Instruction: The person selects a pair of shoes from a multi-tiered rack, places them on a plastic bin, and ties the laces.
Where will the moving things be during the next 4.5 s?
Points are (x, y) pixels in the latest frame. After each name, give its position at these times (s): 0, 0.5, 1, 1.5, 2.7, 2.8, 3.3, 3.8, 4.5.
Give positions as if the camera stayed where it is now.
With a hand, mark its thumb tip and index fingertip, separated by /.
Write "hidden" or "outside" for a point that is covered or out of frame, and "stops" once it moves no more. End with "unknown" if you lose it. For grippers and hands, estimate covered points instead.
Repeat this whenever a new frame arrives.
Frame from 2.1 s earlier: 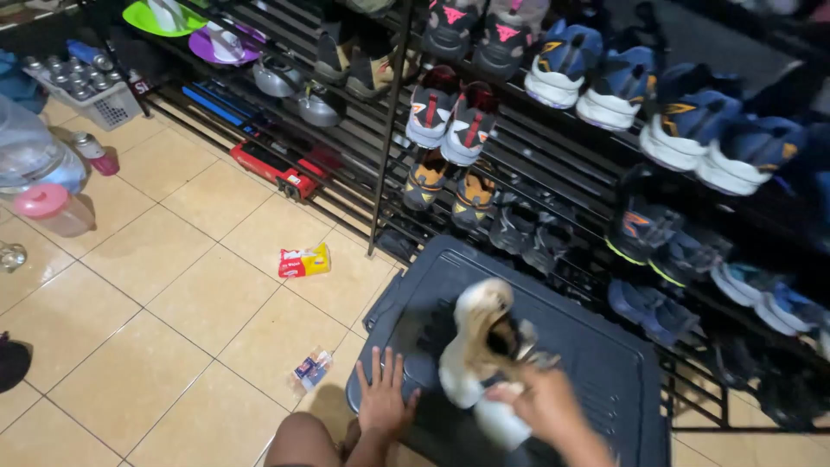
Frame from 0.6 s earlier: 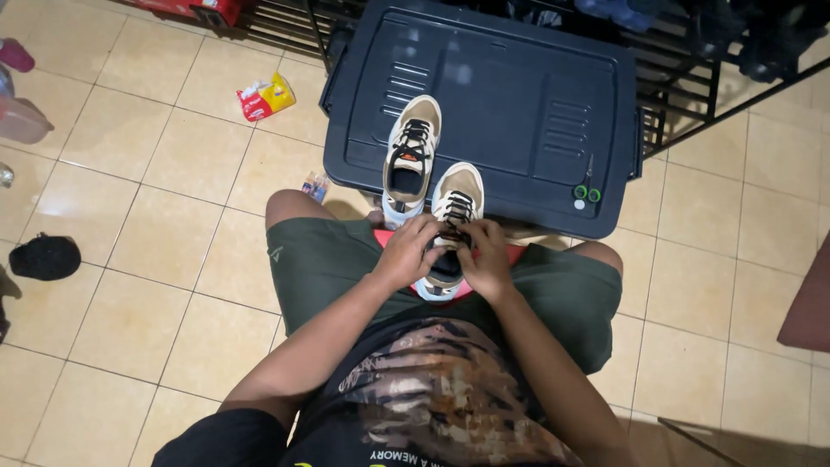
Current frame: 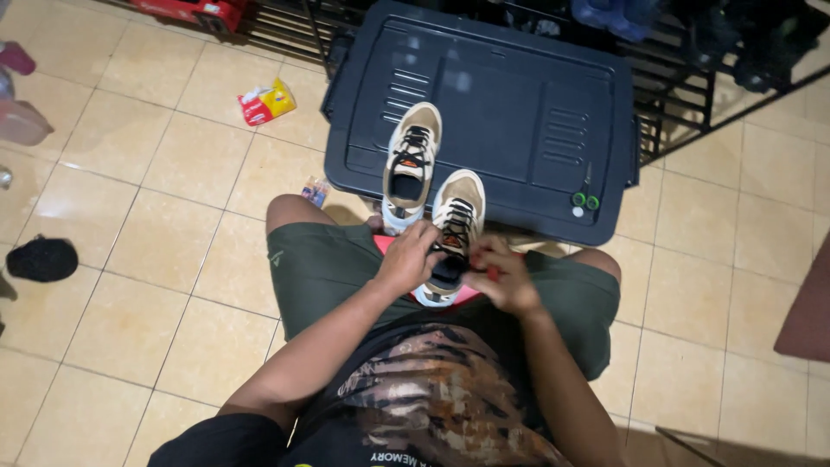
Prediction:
left hand: (445, 254)/(439, 243) (445, 249)/(440, 240) (311, 189)/(309, 202) (468, 246)/(471, 242) (456, 253)/(455, 246) (468, 256)/(462, 248) (313, 199)/(301, 199) (456, 265)/(456, 221) (447, 242)/(452, 228)
right hand: (465, 278)/(477, 275) (484, 230)/(493, 222) (462, 240)/(459, 225) (458, 256)/(470, 251) (460, 233)/(458, 228) (466, 233)/(463, 229) (461, 229)/(463, 229) (456, 236)/(458, 226) (455, 228)/(454, 226)

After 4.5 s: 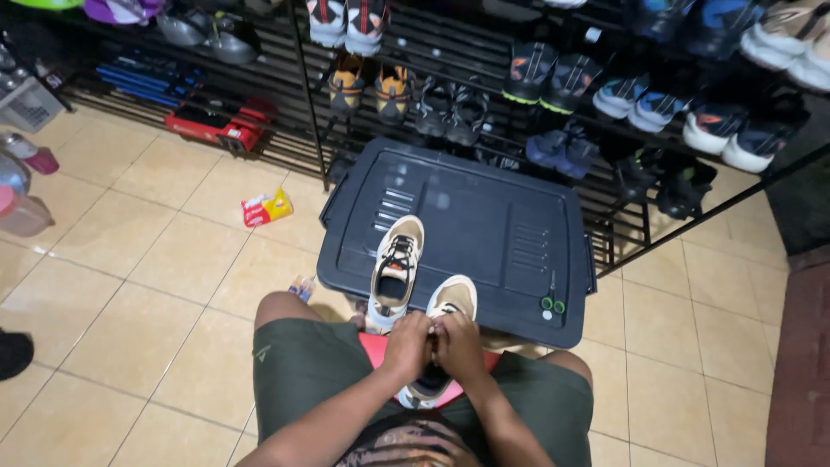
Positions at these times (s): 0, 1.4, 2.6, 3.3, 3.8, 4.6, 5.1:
right hand: (434, 326)/(434, 325) (449, 331)/(465, 340) (477, 314)/(480, 332) (481, 315)/(477, 314) (452, 327)/(454, 331) (439, 329)/(445, 328) (508, 296)/(513, 299)

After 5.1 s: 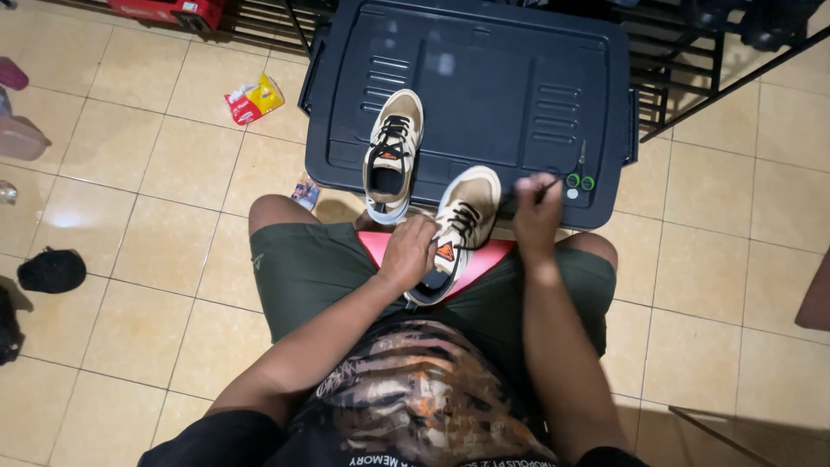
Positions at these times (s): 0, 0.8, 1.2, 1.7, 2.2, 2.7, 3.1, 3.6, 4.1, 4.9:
right hand: (524, 180)/(529, 183) (451, 222)/(465, 229) (467, 220)/(476, 213) (470, 212)/(479, 215) (458, 220)/(474, 233) (455, 226)/(470, 232) (478, 204)/(480, 216) (502, 195)/(506, 212) (501, 200)/(502, 214) (509, 196)/(511, 209)

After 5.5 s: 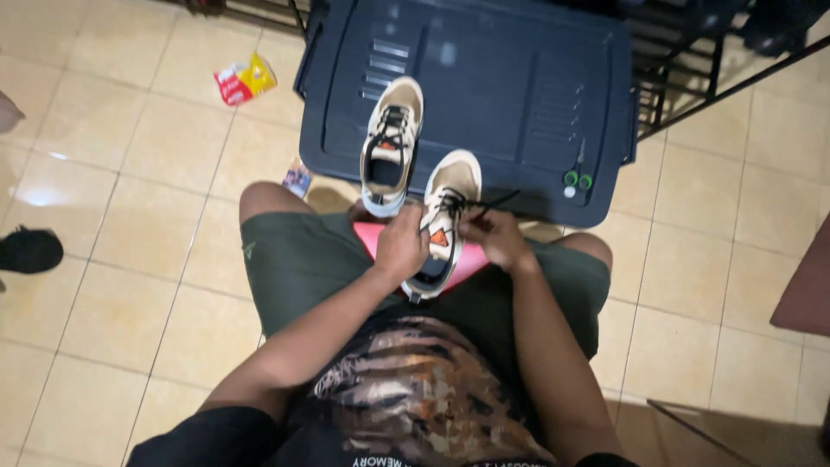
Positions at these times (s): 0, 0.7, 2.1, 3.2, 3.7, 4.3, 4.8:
beige sneaker with black laces: (442, 224) (443, 227) (452, 236) (453, 238) (449, 238) (458, 245) (451, 237)
left hand: (426, 230)/(424, 215) (427, 234)/(427, 215) (430, 238)/(451, 208) (430, 238)/(449, 212) (427, 239)/(446, 208) (430, 244)/(455, 217) (432, 235)/(449, 214)
right hand: (456, 227)/(460, 222) (447, 211)/(447, 207) (496, 189)/(488, 201) (460, 212)/(462, 216) (485, 204)/(487, 185) (536, 192)/(532, 191) (461, 214)/(461, 214)

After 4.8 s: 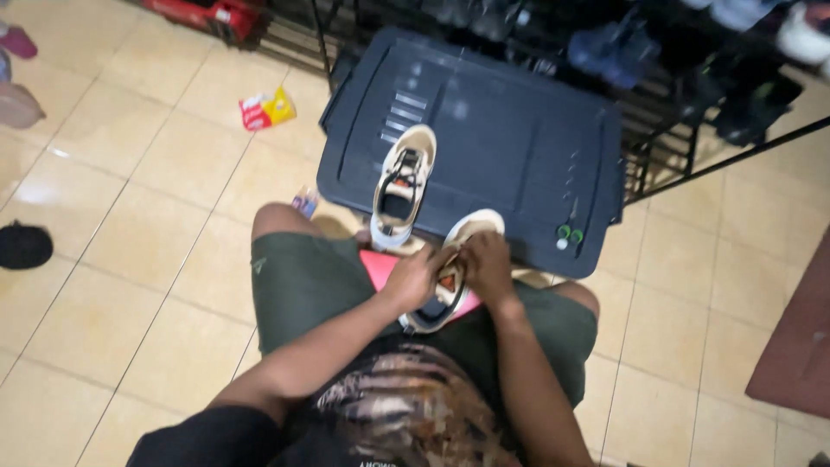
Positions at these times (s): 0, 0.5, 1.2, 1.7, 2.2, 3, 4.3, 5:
left hand: (436, 267)/(453, 249) (443, 264)/(458, 249) (432, 265)/(442, 248) (428, 267)/(433, 244) (429, 271)/(434, 243) (457, 271)/(448, 265) (441, 251)/(442, 237) (421, 255)/(440, 239)
right hand: (463, 252)/(463, 252) (473, 243)/(479, 247) (443, 253)/(452, 256) (446, 260)/(445, 249) (444, 265)/(450, 252) (457, 267)/(457, 252) (456, 271)/(466, 264) (453, 281)/(463, 295)

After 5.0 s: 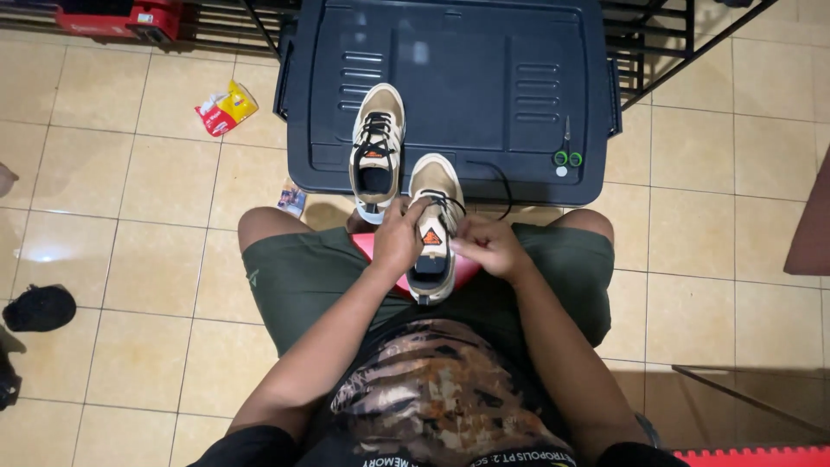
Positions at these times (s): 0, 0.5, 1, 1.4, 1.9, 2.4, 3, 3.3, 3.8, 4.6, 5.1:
left hand: (413, 225)/(428, 203) (429, 229)/(430, 200) (436, 234)/(430, 200) (429, 229)/(420, 214) (428, 229)/(419, 213) (427, 228)/(419, 212) (425, 228)/(416, 211) (424, 228)/(417, 212) (427, 230)/(415, 216) (428, 230)/(415, 215) (420, 238)/(419, 219)
right hand: (451, 246)/(465, 257) (442, 213)/(447, 213) (458, 200)/(460, 207) (471, 183)/(474, 193) (485, 177)/(487, 188) (501, 172)/(501, 189) (501, 175)/(507, 194) (452, 208)/(462, 218) (450, 208)/(458, 212) (457, 199)/(466, 211) (451, 199)/(464, 194)

